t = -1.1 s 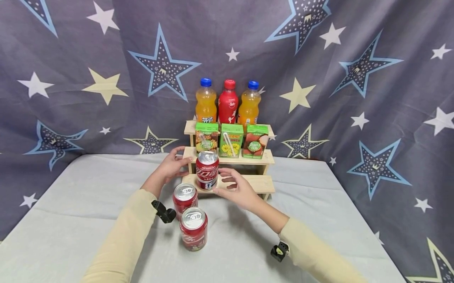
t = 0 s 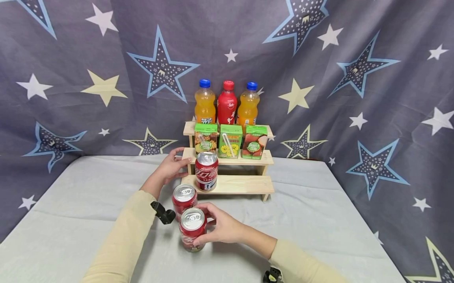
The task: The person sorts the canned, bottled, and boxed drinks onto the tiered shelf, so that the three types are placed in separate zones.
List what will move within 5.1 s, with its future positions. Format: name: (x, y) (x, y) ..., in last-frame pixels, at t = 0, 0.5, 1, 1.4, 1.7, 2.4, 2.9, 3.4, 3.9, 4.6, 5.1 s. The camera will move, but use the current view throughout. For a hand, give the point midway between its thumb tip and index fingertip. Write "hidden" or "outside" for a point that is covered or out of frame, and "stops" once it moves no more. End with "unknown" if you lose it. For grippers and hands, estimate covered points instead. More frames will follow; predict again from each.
red cola can: (193, 230) (194, 229) (200, 224) (205, 219) (212, 212) (229, 198) (237, 184) (236, 177) (233, 171) stops
right hand: (190, 222) (192, 221) (198, 215) (202, 210) (209, 204) (227, 190) (234, 179) (233, 170) (232, 164) stops

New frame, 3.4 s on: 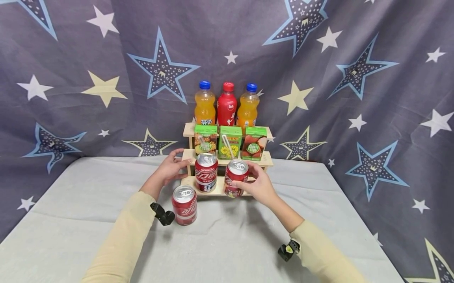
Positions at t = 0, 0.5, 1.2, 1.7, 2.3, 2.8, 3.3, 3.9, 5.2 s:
red cola can: (184, 205) (184, 205) (184, 205) (184, 205) (184, 205) (184, 205) (184, 205) (184, 204) (204, 206)
right hand: (233, 171) (231, 166) (230, 164) (230, 165) (237, 166) (222, 184) (194, 198) (180, 199) (200, 200)

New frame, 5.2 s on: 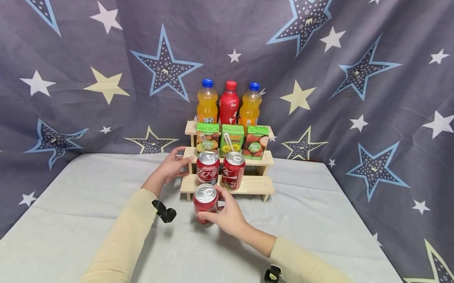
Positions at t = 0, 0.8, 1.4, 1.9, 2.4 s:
red cola can: (206, 204) (229, 202) (252, 195) (266, 184) (267, 174)
right hand: (201, 198) (225, 197) (248, 190) (263, 179) (265, 169)

